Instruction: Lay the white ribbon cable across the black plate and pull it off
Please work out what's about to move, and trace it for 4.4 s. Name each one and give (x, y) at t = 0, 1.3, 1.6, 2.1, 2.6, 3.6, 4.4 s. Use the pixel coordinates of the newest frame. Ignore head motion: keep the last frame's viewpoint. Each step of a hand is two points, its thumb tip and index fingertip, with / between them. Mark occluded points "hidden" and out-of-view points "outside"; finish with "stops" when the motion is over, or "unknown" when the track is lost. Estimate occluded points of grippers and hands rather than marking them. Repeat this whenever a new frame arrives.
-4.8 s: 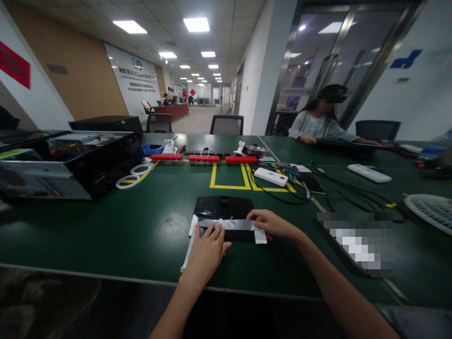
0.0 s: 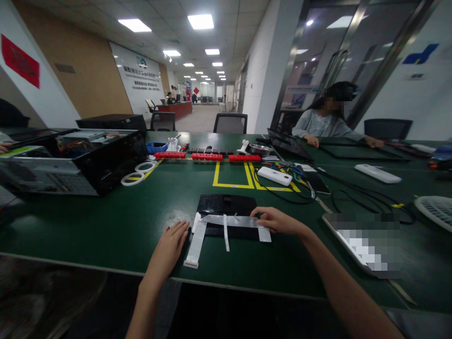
white flat ribbon cable: (225, 220) (227, 222) (228, 221) (225, 222) (225, 222) (301, 168) (281, 164)
left hand: (186, 233)/(190, 224) (228, 241)/(230, 231) (228, 240)/(231, 228) (192, 235)/(196, 223) (188, 239)/(192, 228) stops
right hand: (256, 222)/(252, 220) (255, 223)/(251, 220) (255, 223)/(251, 221) (256, 223)/(251, 221) (256, 222)/(251, 220) (312, 185)/(317, 183) (302, 186)/(298, 179)

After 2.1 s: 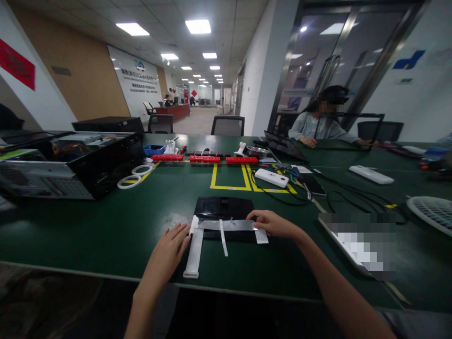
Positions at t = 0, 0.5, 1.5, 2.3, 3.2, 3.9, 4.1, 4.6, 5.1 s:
white flat ribbon cable: (222, 225) (222, 225) (297, 170) (277, 166) (224, 224) stops
left hand: (189, 238)/(194, 226) (185, 242)/(189, 232) (184, 243)/(188, 232) (184, 242)/(188, 232) (182, 240)/(186, 232) (223, 241)/(226, 228) (227, 242)/(229, 227) (227, 243)/(227, 229) (225, 242)/(226, 225)
right hand: (253, 225)/(248, 223) (253, 225)/(248, 223) (308, 187)/(312, 184) (298, 188)/(293, 181) (254, 224)/(252, 224) stops

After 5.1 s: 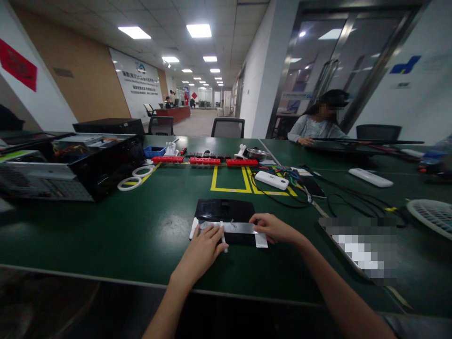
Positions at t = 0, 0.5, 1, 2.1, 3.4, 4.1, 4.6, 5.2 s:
white flat ribbon cable: (225, 227) (223, 227) (220, 221) (297, 177) (275, 154) (220, 225) stops
left hand: (226, 244)/(227, 227) (185, 245)/(188, 235) (185, 247)/(190, 236) unknown
right hand: (252, 228)/(250, 228) (253, 228)/(251, 228) (253, 220)/(251, 220) (305, 189)/(308, 186) (291, 172)/(284, 170) (252, 225)/(250, 223) stops

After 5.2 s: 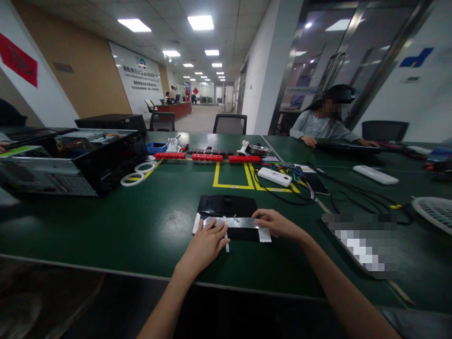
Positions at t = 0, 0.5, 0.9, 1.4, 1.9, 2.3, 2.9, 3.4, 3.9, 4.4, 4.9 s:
white flat ribbon cable: (227, 221) (228, 222) (226, 222) (277, 162) (373, 190) (361, 177) (262, 177) (226, 222) stops
left hand: (229, 240)/(231, 227) (230, 237)/(232, 226) (189, 234)/(192, 224) (185, 239)/(189, 231) (187, 240)/(189, 231) (186, 240)/(189, 231) (185, 240)/(189, 231) (182, 237)/(186, 229) (219, 238)/(223, 224) (228, 242)/(231, 227) (229, 242)/(231, 225)
right hand: (254, 222)/(253, 222) (253, 223)/(254, 222) (254, 223)/(254, 222) (293, 190)/(298, 189) (357, 199)/(378, 201) (342, 194)/(364, 188) (284, 206)/(279, 194) (256, 227)/(246, 221) stops

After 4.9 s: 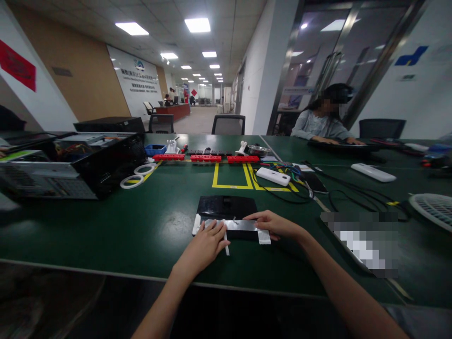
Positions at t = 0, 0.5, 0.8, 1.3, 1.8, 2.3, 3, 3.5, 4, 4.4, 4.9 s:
white flat ribbon cable: (227, 224) (225, 224) (225, 224) (291, 157) (392, 199) (283, 167) (226, 224) stops
left hand: (228, 242)/(230, 226) (181, 243)/(183, 233) (183, 244)/(185, 233) (183, 243)/(185, 233) (182, 243)/(185, 233) (183, 244)/(185, 233) (182, 242)/(184, 232) (228, 246)/(232, 230) (227, 244)/(231, 234) (228, 242)/(231, 232) (199, 236)/(205, 224)
right hand: (254, 226)/(243, 221) (255, 226)/(244, 222) (254, 225)/(244, 221) (306, 187)/(310, 176) (374, 199)/(377, 190) (294, 191)/(294, 179) (256, 225)/(246, 220) stops

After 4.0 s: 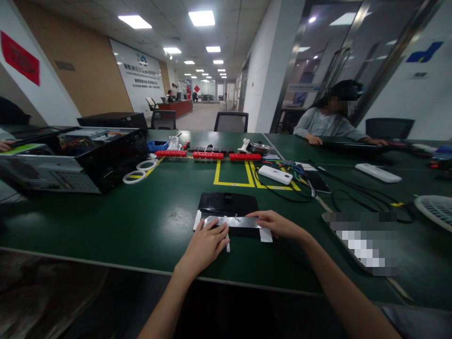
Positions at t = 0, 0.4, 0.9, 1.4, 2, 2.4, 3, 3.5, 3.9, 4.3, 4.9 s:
white flat ribbon cable: (228, 221) (228, 221) (226, 221) (226, 221) (360, 151) (356, 173) (244, 197) (227, 222) stops
left hand: (228, 240)/(232, 230) (229, 238)/(232, 229) (201, 232)/(206, 220) (191, 238)/(195, 228) (190, 238)/(195, 228) (190, 237)/(195, 228) (190, 238)/(195, 228) (189, 237)/(195, 228) (215, 238)/(219, 225) (230, 242)/(232, 228) (228, 237)/(232, 229)
right hand: (255, 222)/(246, 218) (255, 222)/(246, 218) (256, 222)/(246, 218) (256, 221)/(247, 218) (352, 190)/(371, 181) (350, 195)/(366, 186) (276, 208)/(271, 203) (256, 222)/(250, 219) stops

